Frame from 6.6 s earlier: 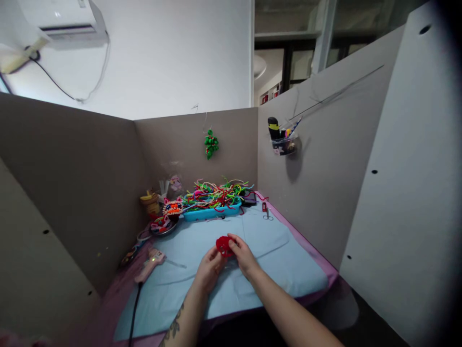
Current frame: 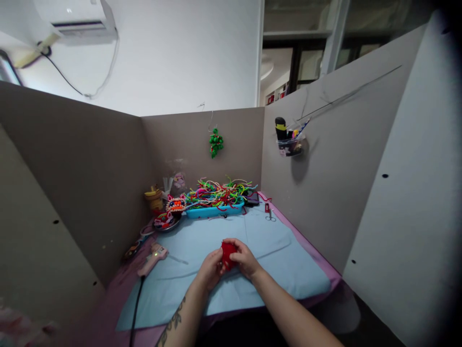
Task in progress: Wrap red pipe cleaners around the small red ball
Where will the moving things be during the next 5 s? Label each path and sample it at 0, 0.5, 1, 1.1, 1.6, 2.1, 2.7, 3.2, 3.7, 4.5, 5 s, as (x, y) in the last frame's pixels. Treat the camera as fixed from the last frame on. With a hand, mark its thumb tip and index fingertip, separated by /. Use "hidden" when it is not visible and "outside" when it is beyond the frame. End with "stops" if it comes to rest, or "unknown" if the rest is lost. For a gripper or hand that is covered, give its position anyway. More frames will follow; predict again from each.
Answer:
left hand: (224, 248)/(230, 254) (224, 250)/(222, 244) (227, 255)/(226, 241) (229, 256)/(227, 243) (227, 254)/(226, 245) (229, 253)/(227, 250) (229, 249)/(229, 256) (226, 248)/(229, 250) (225, 249)/(227, 252) (231, 253)/(231, 256) (229, 253)/(231, 255)
right hand: (230, 258)/(225, 243) (229, 247)/(229, 235) (232, 241)/(230, 237) (232, 241)/(231, 237) (230, 242)/(230, 239) (231, 241)/(232, 239) (229, 242)/(227, 241) (229, 244)/(231, 238) (227, 250)/(229, 238) (230, 245)/(232, 237) (232, 243)/(232, 236)

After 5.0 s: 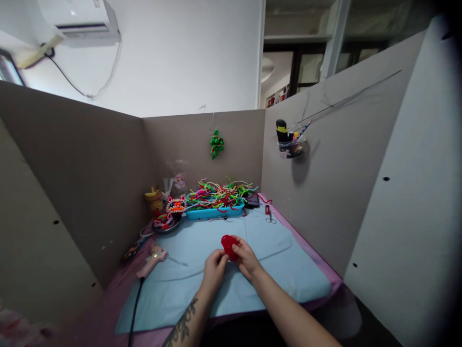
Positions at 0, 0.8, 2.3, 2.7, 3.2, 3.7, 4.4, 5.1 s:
red pipe-cleaner-wrapped ball: (230, 247) (228, 257) (225, 256) (222, 254) (218, 251) (223, 249) (226, 250) (221, 253)
left hand: (229, 255)/(231, 257) (223, 250)/(225, 256) (231, 262)/(228, 243) (228, 257)/(223, 241) (211, 245)/(216, 241) (224, 252)/(226, 242) (220, 253)/(223, 238) (221, 253)/(224, 247)
right hand: (233, 245)/(232, 238) (233, 259)/(227, 244) (231, 252)/(227, 240) (231, 253)/(226, 238) (220, 264)/(221, 257) (234, 252)/(220, 254) (242, 242)/(226, 247) (235, 253)/(219, 258)

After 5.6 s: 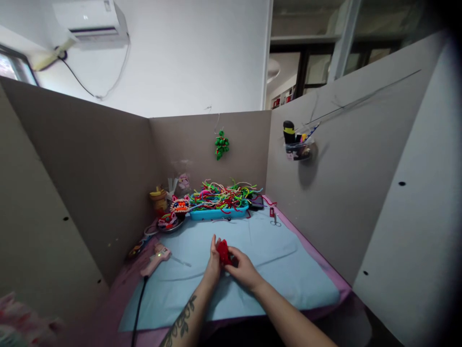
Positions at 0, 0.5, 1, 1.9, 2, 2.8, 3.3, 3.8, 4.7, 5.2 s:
red pipe-cleaner-wrapped ball: (223, 253) (225, 253) (225, 254) (225, 255) (225, 255) (228, 257) (226, 255) (229, 256) (230, 259) (231, 262)
left hand: (212, 248)/(215, 235) (223, 256)/(227, 248) (218, 254)/(223, 241) (223, 247)/(225, 244) (223, 247)/(226, 245) (229, 251)/(230, 248) (231, 263)/(224, 240) (233, 267)/(228, 241) (233, 271)/(232, 243) (236, 276)/(234, 244)
right hand: (225, 266)/(221, 250) (232, 265)/(222, 261) (227, 265)/(224, 254) (227, 266)/(223, 246) (228, 265)/(223, 246) (230, 255)/(227, 254) (234, 251)/(236, 256) stops

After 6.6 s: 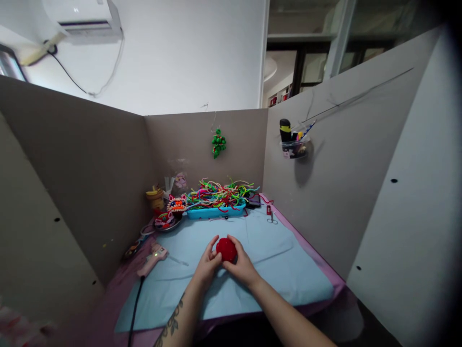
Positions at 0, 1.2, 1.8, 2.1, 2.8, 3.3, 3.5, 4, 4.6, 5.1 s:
red pipe-cleaner-wrapped ball: (226, 251) (229, 253) (228, 254) (229, 253) (222, 247) (224, 249) (225, 251) (223, 246) (222, 264) (222, 249)
left hand: (222, 252)/(219, 236) (217, 247)/(219, 241) (212, 246)/(213, 250) (211, 246)/(203, 239) (215, 248)/(213, 238) (218, 251)/(219, 239) (220, 251)/(221, 240) (218, 252)/(214, 237) (217, 250)/(215, 250) (226, 257)/(215, 238)
right hand: (224, 263)/(228, 237) (225, 266)/(227, 241) (226, 267)/(226, 243) (226, 265)/(228, 241) (231, 248)/(229, 241) (233, 250)/(230, 242) (233, 251)/(229, 243) (231, 247)/(228, 250) (227, 254)/(230, 263) (230, 249)/(229, 255)

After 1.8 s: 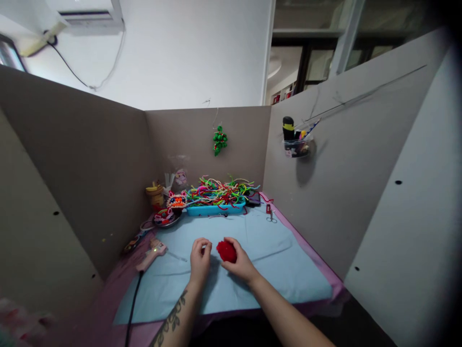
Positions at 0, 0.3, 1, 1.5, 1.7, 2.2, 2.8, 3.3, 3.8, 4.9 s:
red pipe-cleaner-wrapped ball: (227, 252) (228, 250) (220, 244) (222, 246) (224, 248) (221, 243) (220, 261) (220, 246) (217, 247) (211, 225)
red pipe cleaner: (226, 200) (226, 200) (226, 200) (226, 200) (226, 200) (226, 200) (226, 200) (226, 200) (226, 200) (218, 192)
left hand: (211, 243)/(211, 246) (210, 243)/(202, 236) (214, 244)/(212, 235) (217, 248)/(217, 237) (218, 248)/(219, 237) (216, 249)/(212, 234) (215, 247)/(214, 247) (224, 254)/(214, 235) (216, 247)/(211, 233) (208, 222)/(206, 221)
right hand: (224, 264)/(224, 240) (224, 262)/(227, 238) (229, 245)/(228, 238) (231, 247)/(229, 240) (232, 249)/(228, 241) (230, 245)/(227, 247) (225, 251)/(228, 260) (228, 247)/(227, 252) (227, 248)/(228, 255) (218, 208)/(219, 210)

